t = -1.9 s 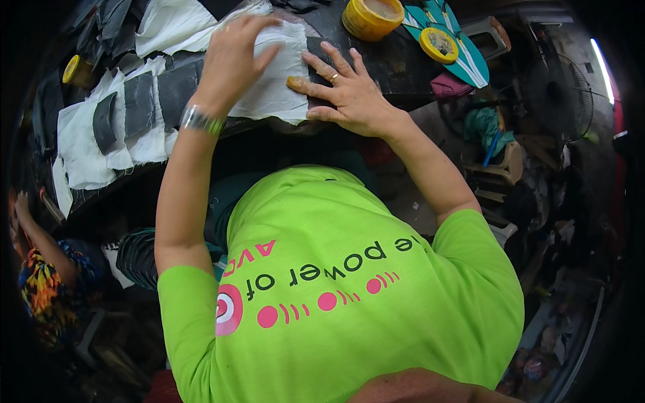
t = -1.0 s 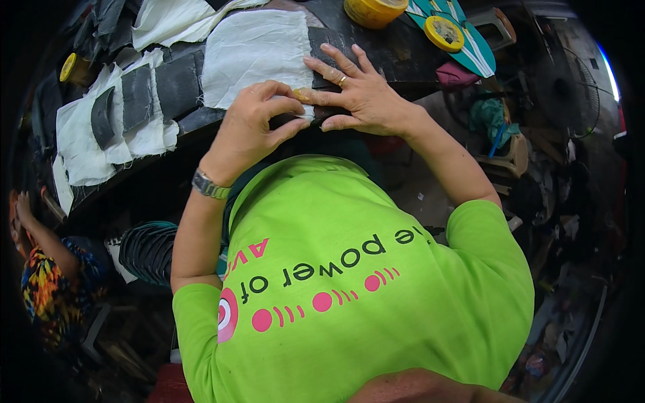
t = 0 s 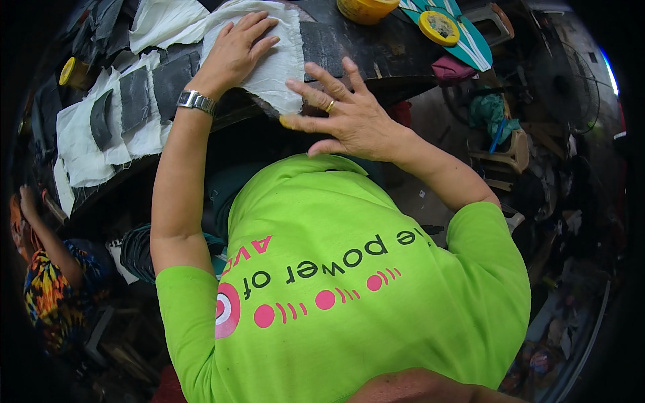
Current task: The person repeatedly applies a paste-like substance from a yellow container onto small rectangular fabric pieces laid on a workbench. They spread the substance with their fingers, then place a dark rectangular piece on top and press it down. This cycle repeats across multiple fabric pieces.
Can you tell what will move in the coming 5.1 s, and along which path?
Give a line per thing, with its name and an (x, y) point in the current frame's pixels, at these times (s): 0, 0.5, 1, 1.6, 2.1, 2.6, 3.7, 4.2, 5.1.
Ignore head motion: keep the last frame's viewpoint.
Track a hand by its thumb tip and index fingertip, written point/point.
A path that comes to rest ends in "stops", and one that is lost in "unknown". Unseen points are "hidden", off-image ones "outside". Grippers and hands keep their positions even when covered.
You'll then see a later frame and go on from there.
white fabric piece: (264, 60) (262, 59) (268, 65) (121, 123) (55, 176) (65, 154) stops
dark rectangular piece: (322, 50) (322, 50) (322, 50) (215, 69) (89, 135) stops
white fabric piece: hidden hidden hidden hidden hidden (156, 15) (240, 47) (243, 53) (247, 56)
left hand: (272, 42)/(274, 19) (257, 37)/(258, 23) (275, 18)/(266, 11) (115, 88)/(109, 62) (51, 127)/(49, 117) (62, 109)/(67, 88) (245, 76)/(240, 59) (251, 116)/(250, 108) (288, 68)/(270, 19)
right hand: (308, 157)/(287, 125) (301, 141)/(285, 97) (361, 45)/(379, 14) (228, 77)/outside (93, 145)/(78, 97) (174, 42)/outside (309, 79)/(307, 32) (318, 50)/(318, 10) outside

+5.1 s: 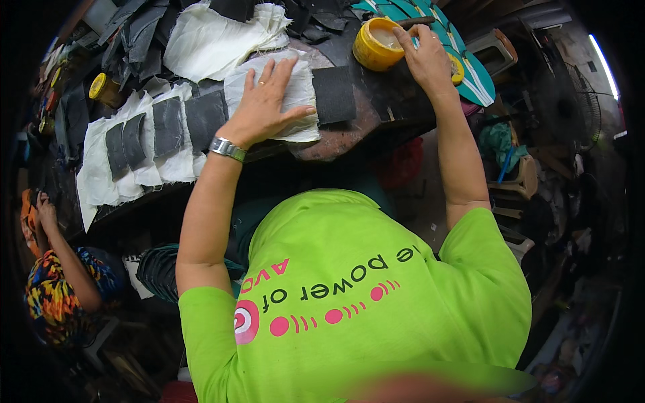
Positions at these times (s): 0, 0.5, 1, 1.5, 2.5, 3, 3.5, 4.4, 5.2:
left hand: (311, 110)/(294, 62) (301, 131)/(291, 64) (299, 138)/(292, 64) (293, 141)/(291, 63) (291, 144)/(291, 63) (291, 145)/(291, 63) (291, 142)/(291, 63) (290, 144)/(293, 62) (296, 142)/(296, 64)
right hand: (396, 32)/(408, 32) (340, 70)/(317, 65) (319, 112)/(302, 83) (347, 106)/(317, 103) (386, 70)/(367, 67) (398, 41)/(391, 39) (336, 99)/(330, 73) (318, 113)/(332, 73) (382, 29)/(397, 26)

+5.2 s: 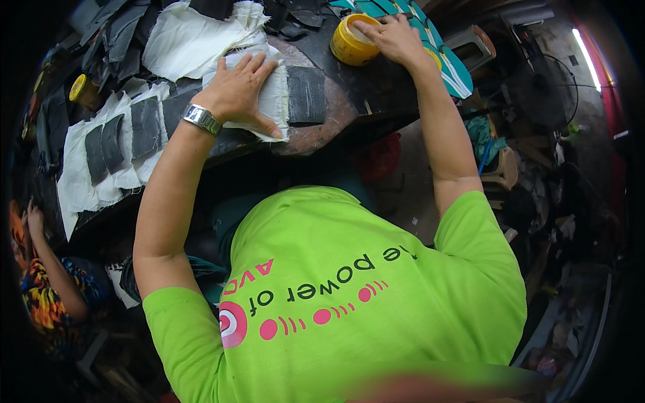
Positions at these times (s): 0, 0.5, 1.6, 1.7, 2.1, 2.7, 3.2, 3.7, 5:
left hand: (273, 139)/(272, 61) (277, 84)/(268, 44) (260, 65)/(264, 47) (261, 64)/(266, 46) (260, 64)/(266, 44) (276, 143)/(281, 124) (276, 153)/(275, 147) (274, 158)/(276, 146) (261, 52)/(258, 45)
right hand: (360, 25)/(374, 22) (332, 53)/(319, 66) (300, 65)/(281, 64) (289, 75)/(278, 62) (294, 121)/(277, 107) (295, 151)/(275, 109) (296, 153)/(273, 113) (299, 170)/(275, 130) (335, 85)/(329, 67)

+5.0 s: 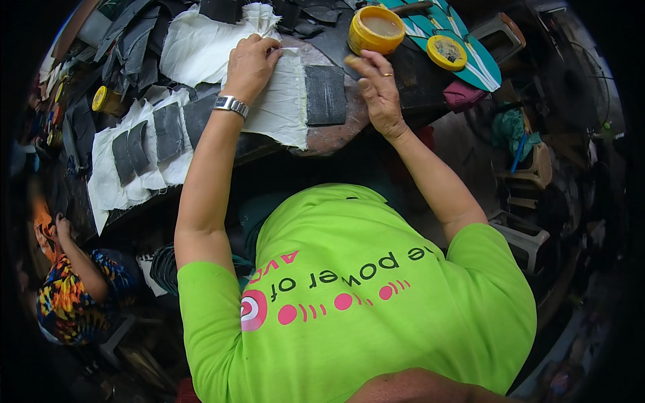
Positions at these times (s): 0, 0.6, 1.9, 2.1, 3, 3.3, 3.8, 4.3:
white fabric piece: (270, 99) (271, 105) (100, 180) (92, 175) stops
dark rectangular piece: (326, 96) (328, 101) (108, 159) stops
white fabric piece: (202, 50) (202, 50) (202, 50) (202, 50) (202, 50) (224, 45) (255, 100) (266, 107)
dark rectangular piece: hidden hidden hidden hidden (222, 2) (190, 12) (328, 97) (327, 99)
left hand: (279, 52)/(275, 45) (270, 59)/(269, 48) (84, 121)/(80, 120) (80, 105)/(70, 106) (232, 13)/(222, 13) (178, 16)/(183, 16) (331, 114)/(318, 85) (291, 92)/(291, 73)
right hand: (354, 82)/(347, 64) (379, 76)/(371, 46) (365, 85)/(363, 51) (364, 86)/(369, 48) (347, 91)/(361, 51) (347, 91)/(360, 51) (357, 84)/(365, 49) (388, 36)/(389, 22)

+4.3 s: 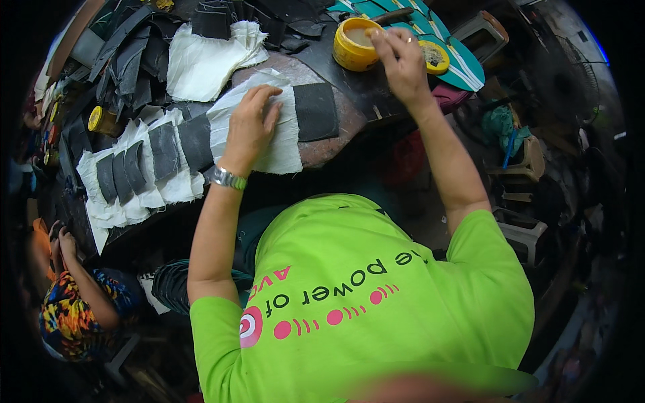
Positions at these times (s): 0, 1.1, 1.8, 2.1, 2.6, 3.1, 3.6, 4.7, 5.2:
white fabric piece: (257, 123) (242, 125) (245, 123) (254, 124) (260, 122) stops
dark rectangular piece: (315, 112) (285, 95) (299, 105) (316, 113) (316, 113) (319, 114) (315, 111) (317, 117) (319, 114)
left hand: (280, 107)/(280, 89) (296, 110)/(287, 92) (283, 114)/(282, 85) (294, 113)/(292, 87) (282, 105)/(283, 76) (269, 94)/(280, 71) (282, 94)/(281, 70) (289, 102)/(279, 71) (291, 102)/(280, 71)
right hand: (370, 47)/(370, 32) (352, 87)/(339, 48) (301, 28)/(310, 5) (315, 73)/(335, 26) (306, 104)/(297, 79) (298, 126)/(286, 94) (317, 153)/(296, 142) (336, 162)/(318, 145) (356, 26)/(372, 25)

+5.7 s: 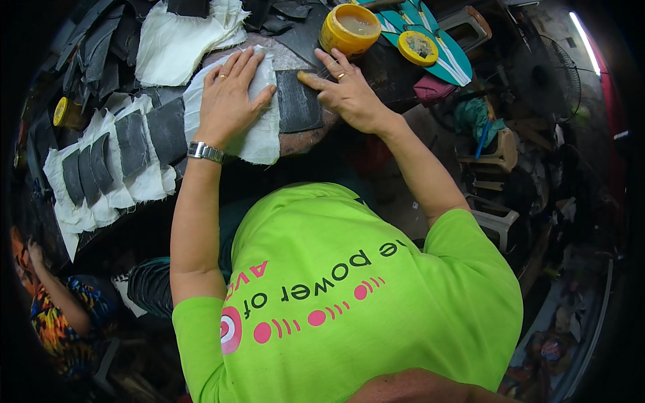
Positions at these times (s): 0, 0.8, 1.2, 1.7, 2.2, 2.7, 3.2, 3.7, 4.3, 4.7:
white fabric piece: (236, 107) (235, 106) (234, 108) (236, 108) (237, 106) (237, 106) (237, 106) (241, 101) (240, 93) (243, 94)
dark rectangular piece: (299, 101) (299, 101) (299, 101) (299, 98) (301, 100) (301, 100) (302, 101) (299, 100) (297, 77) (297, 75)
left hand: (270, 87)/(260, 53) (268, 87)/(259, 51) (269, 86)/(259, 52) (257, 81)/(259, 54) (263, 68)/(260, 46) (251, 63)/(258, 40) (249, 63)/(249, 51) (250, 43)/(244, 40) (247, 35)/(241, 31) (247, 34)/(245, 28)
right hand: (316, 96)/(305, 64) (321, 150)/(297, 130) (319, 108)/(300, 93) (283, 116)/(276, 82) (347, 16)/(362, 21) (289, 71)/(280, 64) (274, 86)/(264, 59) (318, 57)/(283, 65) (281, 118)/(264, 98) (299, 168)/(273, 140)

